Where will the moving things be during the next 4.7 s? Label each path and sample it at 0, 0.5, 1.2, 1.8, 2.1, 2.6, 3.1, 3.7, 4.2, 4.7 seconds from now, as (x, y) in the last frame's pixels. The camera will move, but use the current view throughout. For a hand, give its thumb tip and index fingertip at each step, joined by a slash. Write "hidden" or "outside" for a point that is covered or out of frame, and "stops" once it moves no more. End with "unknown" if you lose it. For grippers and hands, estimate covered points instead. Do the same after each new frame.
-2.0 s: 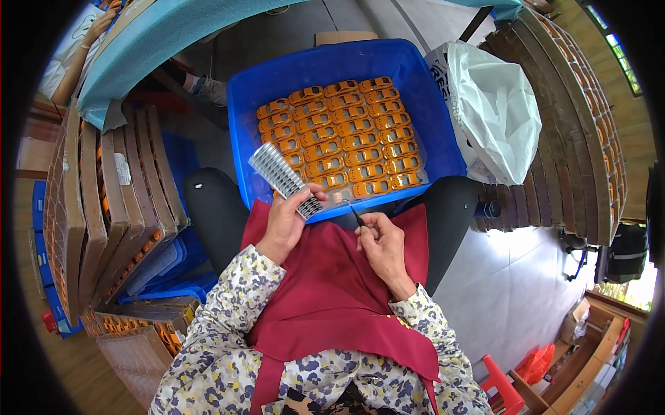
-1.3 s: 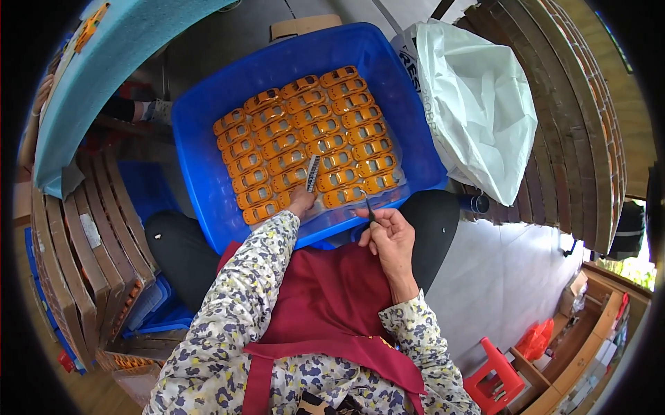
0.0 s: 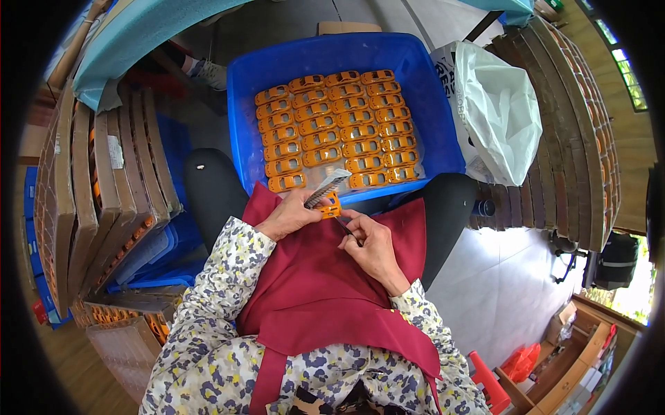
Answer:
black and white sticker sheets: (326, 188) (329, 188) (330, 189) (331, 190) (331, 189) (328, 191) (105, 31) hidden (267, 150) (285, 167)
black tweezers: (346, 225) (345, 226) (344, 227) (345, 228) (345, 228) (348, 222) (357, 212) (372, 213) (343, 200) (344, 210)
orange toy car shell: (328, 205) (330, 206) (330, 208) (331, 209) (330, 209) (319, 201) (132, 17) outside stops
left hand: (323, 214)/(328, 208) (324, 215)/(330, 208) (323, 216)/(329, 209) (322, 220)/(329, 210) (323, 217)/(328, 208) (316, 203)/(311, 198) (122, 42)/(124, 37) (131, 11)/outside (314, 177)/(317, 136) (331, 196)/(331, 157)
right hand: (349, 238)/(352, 231) (351, 238)/(350, 233) (350, 237)/(351, 232) (351, 238)/(351, 233) (350, 236)/(351, 230) (350, 233)/(353, 224) (364, 223)/(363, 216) (373, 225)/(373, 217) (355, 213)/(355, 198) (352, 222)/(351, 209)

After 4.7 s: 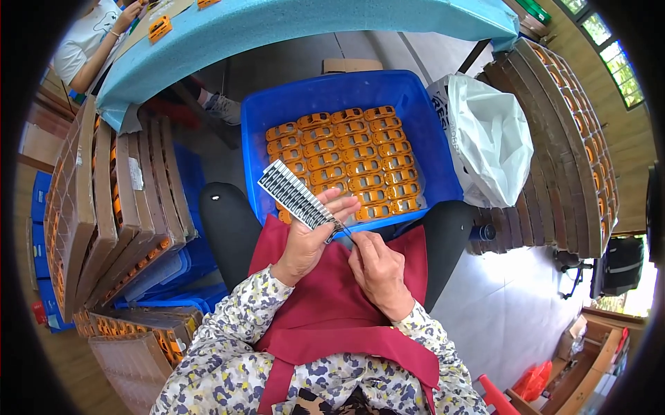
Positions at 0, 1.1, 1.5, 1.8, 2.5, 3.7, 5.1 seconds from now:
black and white sticker sheets: (297, 197) (303, 201) (304, 201) (302, 205) (342, 179) (336, 217) (339, 220)
black tweezers: (349, 236) (349, 237) (349, 238) (347, 241) (395, 219) (350, 251) (349, 254)
orange toy car shell: (329, 188) (329, 188) (329, 188) (329, 188) (324, 191) (335, 234) (336, 238)
left hand: (338, 223)/(337, 189) (338, 229)/(341, 196) (339, 229)/(342, 197) (328, 212)/(338, 195) (340, 194)/(341, 194) (330, 241)/(335, 234) (330, 246)/(336, 237)
right hand: (357, 247)/(356, 235) (356, 252)/(358, 236) (355, 253)/(357, 237) (357, 251)/(357, 238) (398, 229)/(396, 224) (356, 261)/(356, 255) (354, 261)/(355, 256)

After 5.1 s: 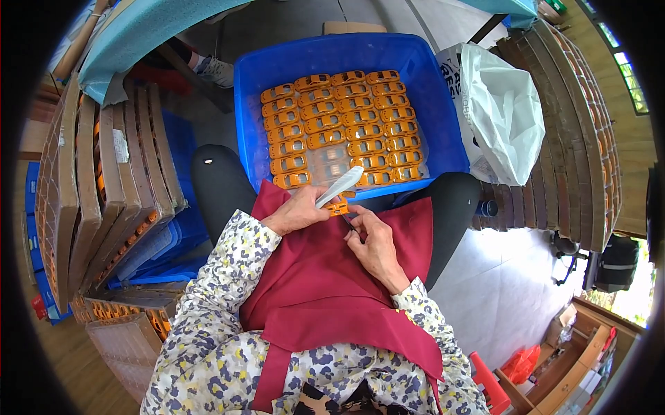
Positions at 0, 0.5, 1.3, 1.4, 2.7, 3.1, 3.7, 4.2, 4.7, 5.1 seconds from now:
black and white sticker sheets: (339, 187) (339, 183) (320, 173) (271, 152) (200, 104) (272, 155) (289, 169) (292, 169) (293, 171) (285, 155)
orange toy car shell: (336, 205) (336, 203) (319, 188) (288, 171) outside stops
left hand: (328, 215)/(335, 205) (332, 211)/(335, 204) (310, 194)/(307, 183) (277, 174)/(273, 162) (239, 117)/(236, 75) (317, 184)/(319, 134) (328, 198)/(338, 153) (328, 199)/(338, 155) (328, 202)/(339, 157) (319, 168)/(328, 143)
right hand: (354, 232)/(355, 226) (352, 230)/(356, 223) (357, 228)/(355, 222) (357, 228)/(356, 221) (360, 224)/(360, 214) (356, 224)/(357, 211) (355, 226)/(354, 215) (354, 227)/(352, 215) (355, 228)/(353, 217) (359, 222)/(360, 211)

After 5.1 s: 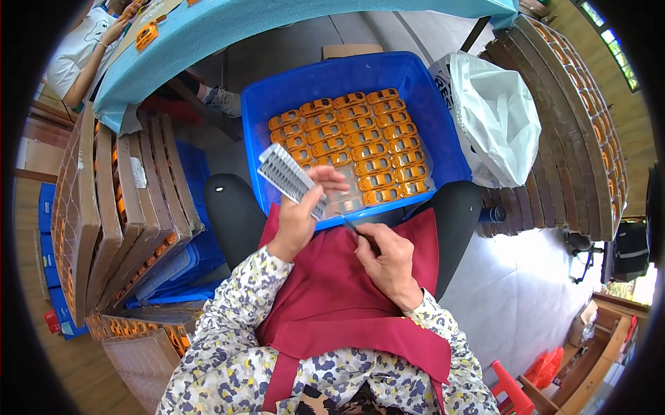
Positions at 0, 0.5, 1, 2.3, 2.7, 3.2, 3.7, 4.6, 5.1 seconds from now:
black and white sticker sheets: (291, 179) (323, 193) (310, 167) (340, 212) stops
black tweezers: (355, 229) (389, 208) (374, 211) (350, 244) stops
orange toy car shell: (302, 203) (302, 203) (296, 185) (337, 227) stops
left hand: (323, 190)/(329, 166) (316, 205)/(314, 205) (313, 186)/(307, 185) (332, 234)/(343, 224) stops
right hand: (363, 237)/(362, 227) (391, 218)/(389, 213) (380, 222)/(376, 214) (359, 253)/(356, 249) stops

